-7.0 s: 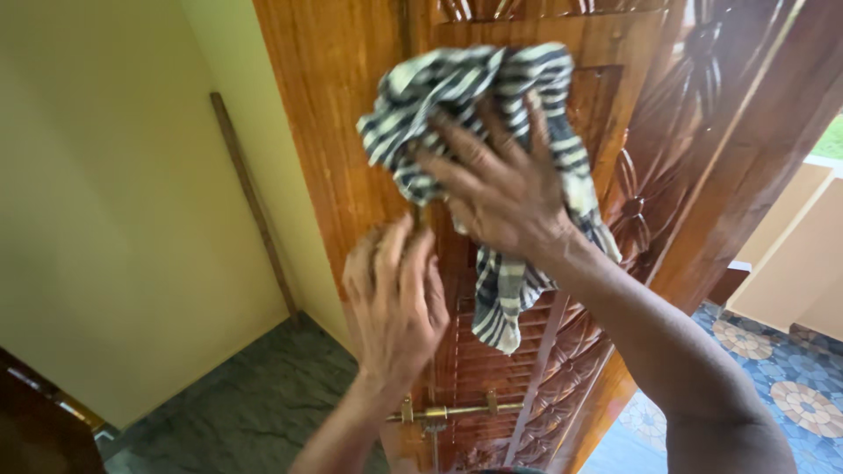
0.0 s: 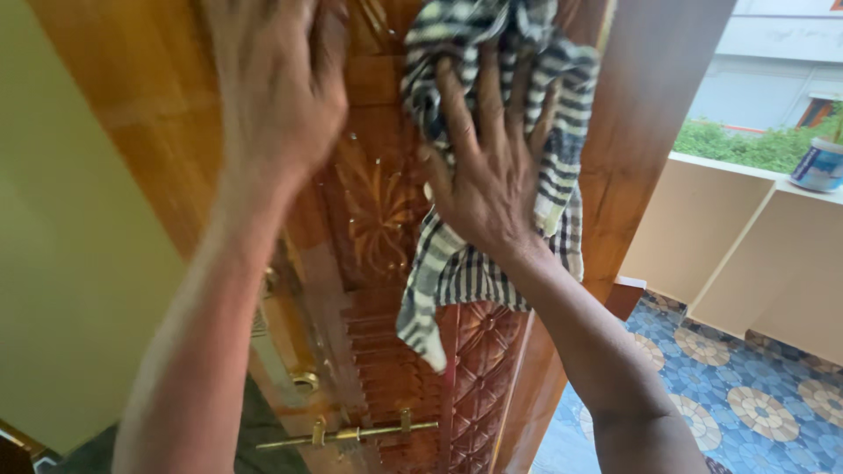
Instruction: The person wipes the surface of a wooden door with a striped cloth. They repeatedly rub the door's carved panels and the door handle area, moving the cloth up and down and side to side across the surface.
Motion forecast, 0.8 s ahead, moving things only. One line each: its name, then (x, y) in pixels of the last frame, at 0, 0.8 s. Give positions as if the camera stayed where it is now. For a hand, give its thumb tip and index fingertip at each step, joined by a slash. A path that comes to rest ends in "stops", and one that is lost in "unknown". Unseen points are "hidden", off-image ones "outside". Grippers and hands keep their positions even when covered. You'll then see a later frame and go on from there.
black and white striped cloth: (498, 165) (350, 192)
left hand: (328, 22)/outside (372, 167)/(340, 106)
right hand: (419, 144)/(448, 68) (430, 170)/(418, 145)

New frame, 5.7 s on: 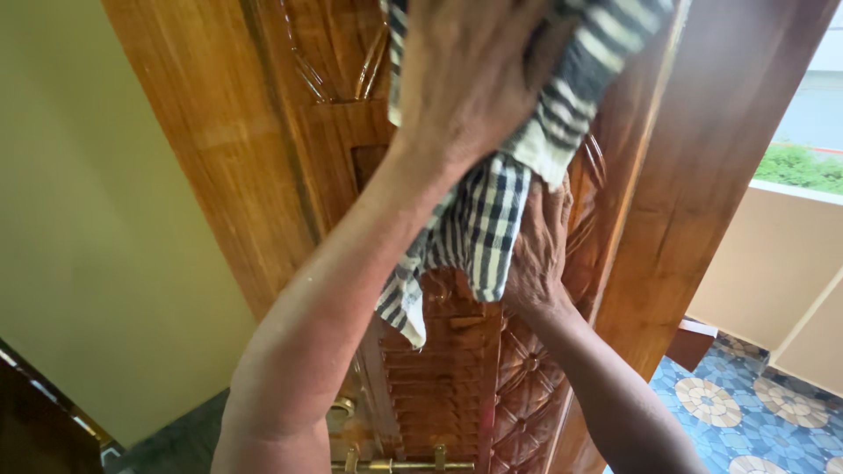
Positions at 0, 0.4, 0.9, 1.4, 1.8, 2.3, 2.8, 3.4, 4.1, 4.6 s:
black and white striped cloth: hidden (376, 149) (331, 149) (270, 152) (291, 139) (374, 159) (405, 273) (454, 236) (599, 138) (617, 136)
right hand: (465, 232)/(496, 173) (503, 213)/(512, 202) (283, 147)/(262, 81) (280, 192)/(198, 150) (243, 165)/(210, 92) (326, 173)/(344, 99) (350, 272)/(400, 226) (398, 241)/(432, 185) (527, 129)/(578, 47) (603, 22)/outside

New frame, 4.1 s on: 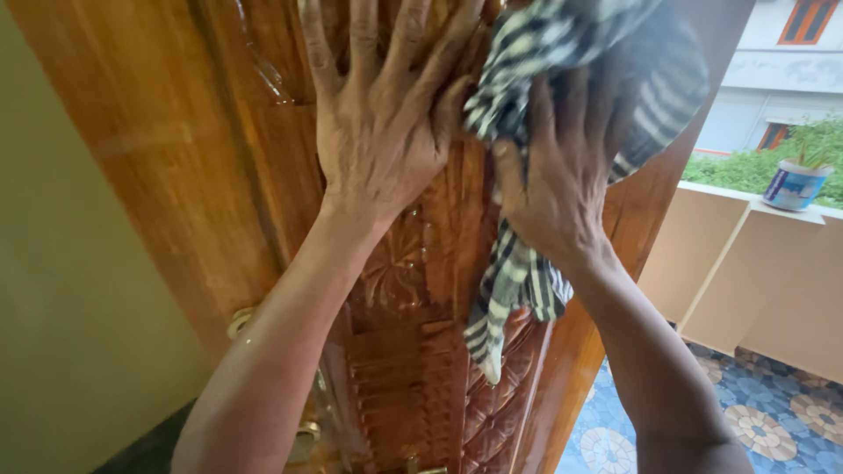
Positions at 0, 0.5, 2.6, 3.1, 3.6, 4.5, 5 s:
black and white striped cloth: (573, 132) (585, 130) hidden (240, 201) (356, 216) (471, 262) (474, 279)
right hand: (502, 126)/(547, 43) (570, 18)/outside (617, 41)/outside (582, 84)/(598, 45) (569, 107)/(579, 71) (501, 296)/(504, 269) (476, 270)/(490, 219)

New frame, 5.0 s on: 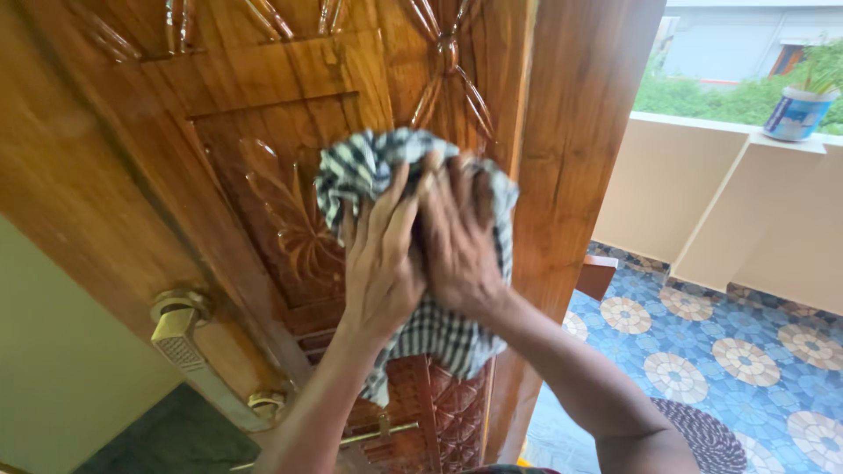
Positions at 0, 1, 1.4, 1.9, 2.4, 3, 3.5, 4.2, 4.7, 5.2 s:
black and white striped cloth: (419, 237) (524, 331) (547, 292) (475, 355) (469, 309) (386, 361) (372, 327) (322, 336) (180, 217) (70, 209)
left hand: (410, 226)/(412, 188) (530, 340)/(552, 307) (597, 298)/(614, 263) (478, 356)/(453, 327) (479, 307)/(461, 259) (372, 363)/(335, 328) (369, 328)/(343, 281) (302, 340)/(261, 301) (118, 175)/outside outside
right hand: (425, 226)/(431, 172) (528, 332)/(550, 302) (530, 287)/(579, 263) (468, 365)/(459, 335) (451, 306)/(459, 256) (379, 363)/(352, 332) (362, 324)/(359, 279) (315, 338)/(294, 296) (128, 168)/(45, 67) outside

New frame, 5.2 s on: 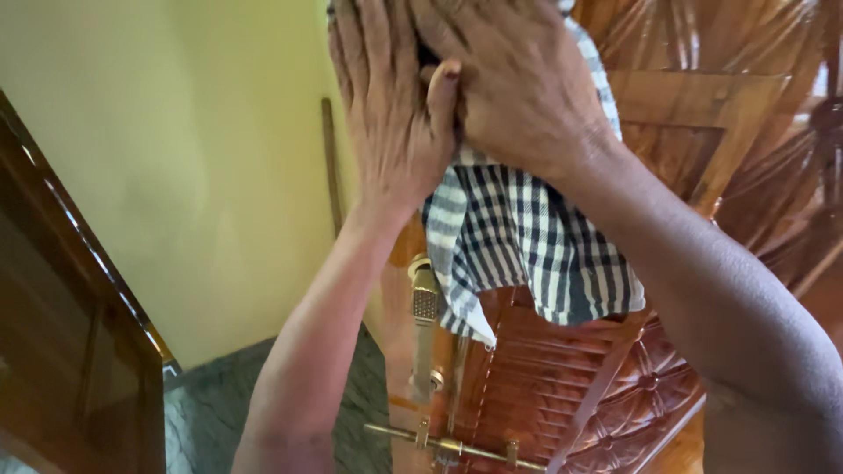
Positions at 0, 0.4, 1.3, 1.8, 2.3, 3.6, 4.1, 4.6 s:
black and white striped cloth: (514, 178) (471, 238) (501, 288) (525, 360) (504, 375) (519, 449) (562, 451) (608, 431)
left hand: (453, 64)/outside (397, 196)/(344, 149) (516, 299)/(457, 232) (516, 373)/(471, 325) (471, 365)/(466, 340) (510, 455)/(462, 422) (565, 455)/(538, 419) (630, 449)/(645, 420)
right hand: (441, 71)/outside (399, 196)/(343, 143) (479, 286)/(466, 228) (512, 358)/(468, 323) (482, 358)/(444, 337) (473, 440)/(441, 431) (561, 459)/(538, 420) (608, 443)/(643, 412)

